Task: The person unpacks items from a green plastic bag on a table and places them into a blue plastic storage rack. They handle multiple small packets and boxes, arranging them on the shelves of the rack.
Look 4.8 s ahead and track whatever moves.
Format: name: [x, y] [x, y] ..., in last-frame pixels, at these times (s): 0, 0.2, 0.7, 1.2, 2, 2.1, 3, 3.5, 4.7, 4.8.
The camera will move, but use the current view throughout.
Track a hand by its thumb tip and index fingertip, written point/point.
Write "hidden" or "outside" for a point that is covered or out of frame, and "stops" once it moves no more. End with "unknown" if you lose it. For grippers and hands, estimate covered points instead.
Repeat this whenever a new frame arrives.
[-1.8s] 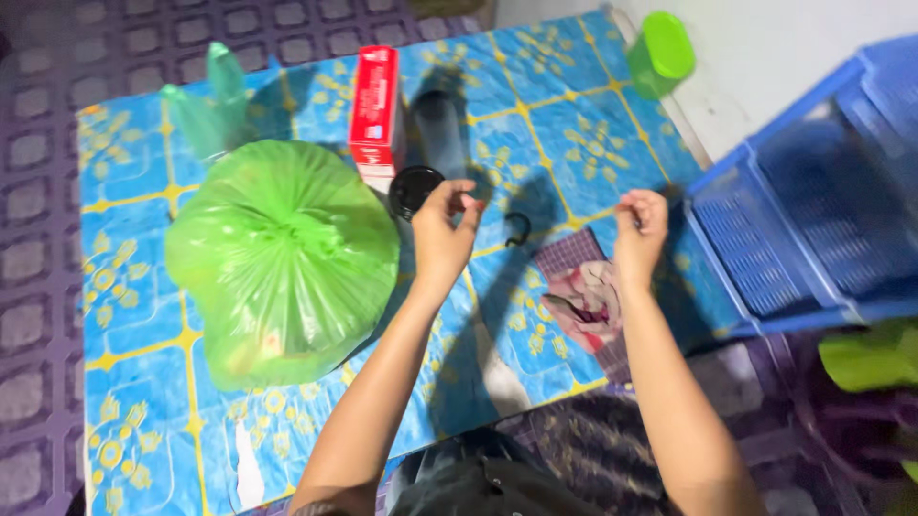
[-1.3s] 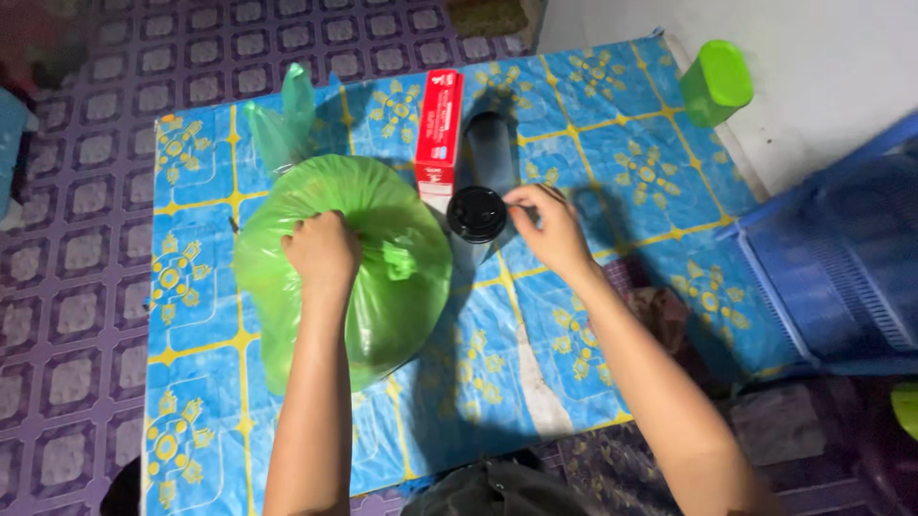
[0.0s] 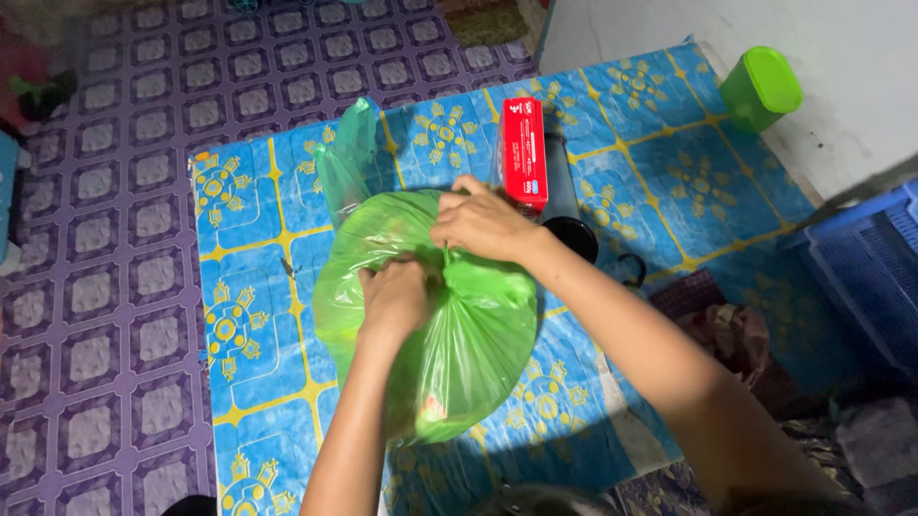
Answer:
left hand: [434, 293]/[440, 286] [454, 265]/[449, 257] [419, 263]/[418, 239] [419, 284]/[426, 231] [365, 218]/[348, 193] [400, 232]/[386, 214] [366, 304]/[385, 275] [401, 289]/[425, 269] [423, 320]/[425, 323] [432, 313]/[431, 317]
right hand: [447, 245]/[447, 246] [467, 228]/[464, 219] [462, 312]/[462, 307] [442, 308]/[452, 261] [517, 332]/[512, 324] [486, 300]/[480, 293] [454, 240]/[479, 257] [462, 291]/[442, 273] [470, 298]/[448, 282] [470, 295]/[437, 276]

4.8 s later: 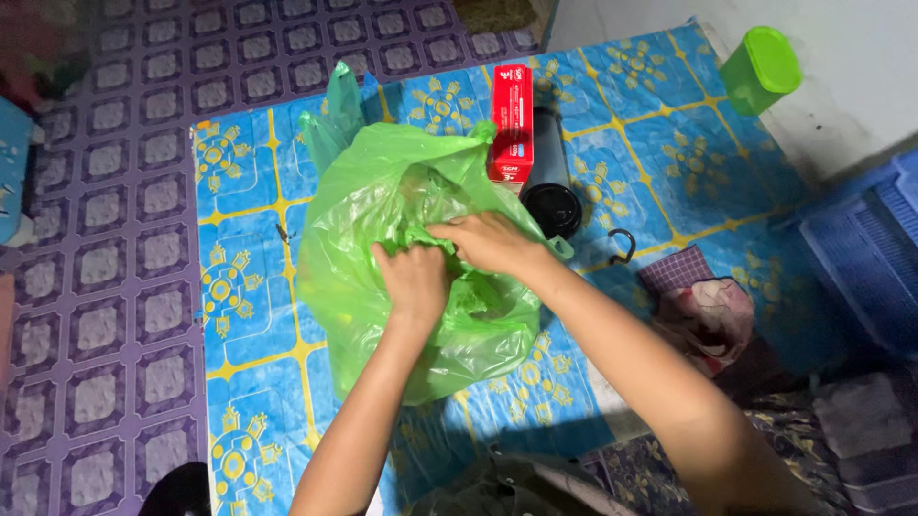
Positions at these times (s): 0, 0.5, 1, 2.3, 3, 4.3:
large green plastic bag: [419, 264] [423, 264] [436, 263] [420, 274] [432, 279] [413, 278]
left hand: [430, 269]/[429, 273] [419, 259]/[420, 260] [412, 280]/[424, 258] [433, 293]/[417, 286] [396, 379]/[381, 308] [329, 251]/[338, 221]
right hand: [467, 251]/[436, 232] [454, 213]/[450, 207] [499, 161]/[492, 148] [464, 312]/[437, 290] [550, 348]/[554, 318] [506, 251]/[503, 235]

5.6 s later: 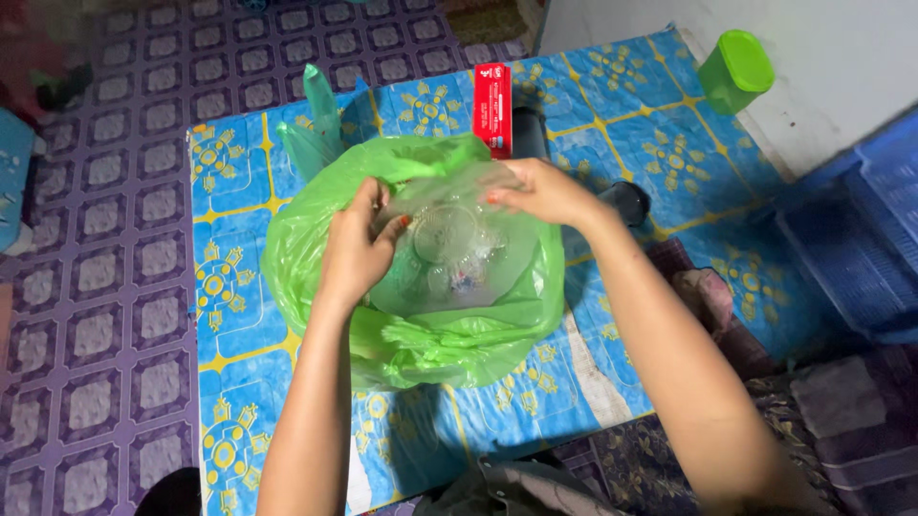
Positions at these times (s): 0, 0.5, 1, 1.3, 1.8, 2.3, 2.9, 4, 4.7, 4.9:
large green plastic bag: [413, 269] [413, 269] [413, 269] [418, 259] [418, 267] [413, 273] [422, 255] [421, 250] [425, 259] [419, 252]
clear plastic bowl: [452, 241] [601, 141] [654, 151] [612, 130] [601, 136] stops
left hand: [404, 219]/[382, 207] [433, 170]/[418, 164] [449, 206]/[448, 208] [442, 232]/[436, 217] [415, 252]/[410, 237] [402, 244]/[389, 232] [406, 202]/[404, 187] [395, 213]/[403, 202] [353, 145]/[328, 122] [418, 185]/[411, 176]
right hand: [492, 197]/[475, 176] [666, 148]/[656, 133] [680, 182]/[680, 176] [631, 160]/[629, 154] [602, 155]/[597, 144] [606, 158]/[601, 167] [507, 211]/[496, 207] [530, 174]/[538, 146] [559, 187]/[552, 180] [555, 163]/[549, 151]

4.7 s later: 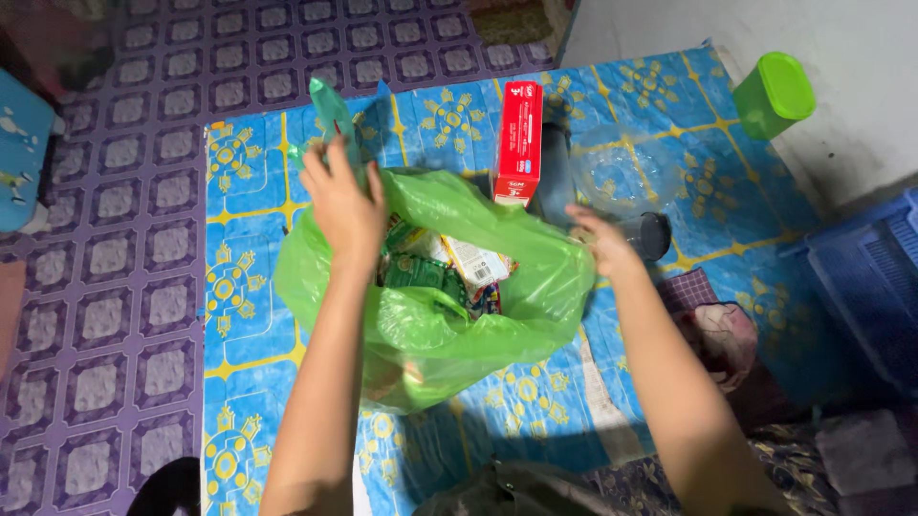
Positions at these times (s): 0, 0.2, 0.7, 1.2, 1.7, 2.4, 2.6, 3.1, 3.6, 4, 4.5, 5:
yellow and white Sakura noodle packet: [476, 261] [476, 261] [476, 261] [476, 261] [476, 261] [458, 251] [456, 252] [531, 235] [689, 305] outside outside outside
left hand: [367, 169]/[343, 146] [432, 214]/[425, 204] [414, 346]/[428, 263] [420, 303]/[413, 230] [407, 309]/[406, 244] [420, 281]/[408, 255] [416, 275]/[409, 251] [490, 260]/[471, 216] [638, 298]/[654, 276] [783, 313]/[798, 264] [788, 300]/[784, 274] [750, 286]/[745, 266]
right hand: [576, 214]/[569, 206] [576, 196]/[571, 183] [540, 307]/[510, 220] [520, 277]/[490, 233] [479, 256]/[467, 220] [488, 270]/[459, 246] [486, 267]/[468, 237] [566, 249]/[555, 226] [685, 331]/[697, 287] [884, 348]/outside outside outside

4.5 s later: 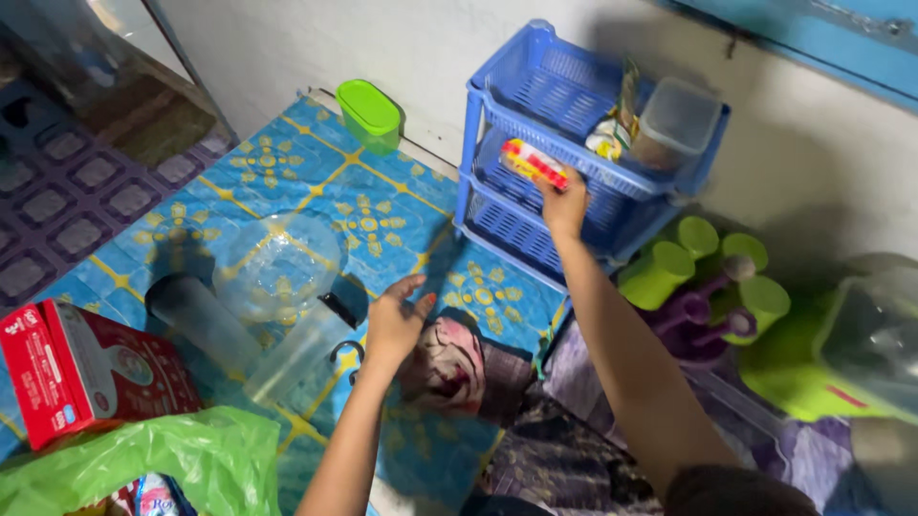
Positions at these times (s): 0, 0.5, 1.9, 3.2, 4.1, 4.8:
yellow and white Sakura noodle packet: hidden hidden [95, 507] [140, 460] [99, 483] [388, 348]
left hand: [431, 296]/[420, 275] [413, 296]/[404, 280] [99, 493]/[87, 491] [130, 445]/[92, 408] [91, 490]/[89, 464] [376, 339]/[375, 322]
right hand: [538, 178]/[553, 162] [552, 130]/[570, 116] [310, 310]/[302, 284] [356, 354]/[344, 340] [320, 366]/[307, 355] [415, 344]/[422, 317]

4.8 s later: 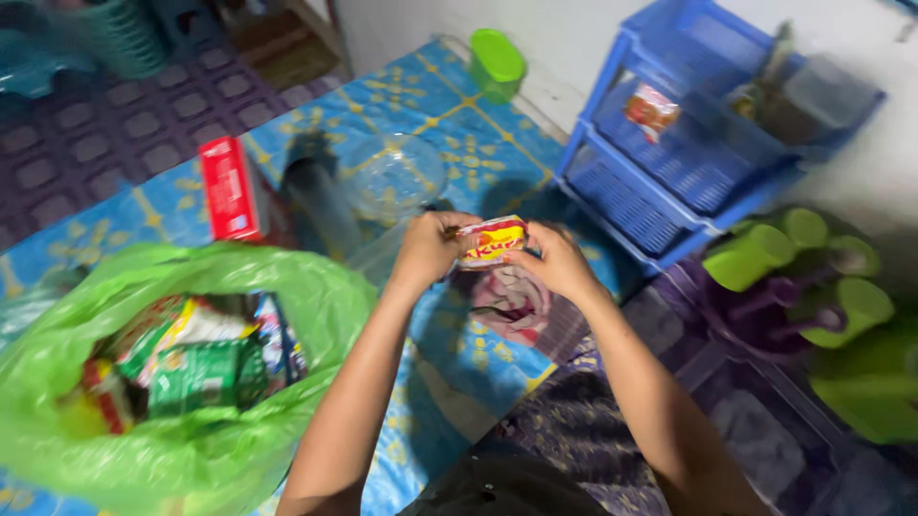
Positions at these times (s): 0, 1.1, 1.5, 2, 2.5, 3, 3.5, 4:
yellow and white Sakura noodle packet: [492, 242] [635, 128] [632, 133] [633, 128] [633, 111] stops
yellow and white Sakura noodle packet: [205, 324] [205, 324] [205, 324] [205, 324] [205, 324] [220, 327] [237, 334] [275, 261]
left hand: [478, 239]/[478, 226] [469, 230]/[465, 224] [472, 234]/[469, 225] [466, 244]/[463, 239] [374, 260]/[372, 255] [210, 329]/[193, 319] [215, 335]/[212, 324] [274, 267]/[248, 254]
right hand: [506, 256]/[516, 235] [645, 124]/[661, 125] [651, 118]/[660, 126] [642, 115]/[661, 113] [578, 145]/[609, 124] [444, 210]/[446, 184] [433, 222]/[428, 205] [417, 240]/[408, 227]

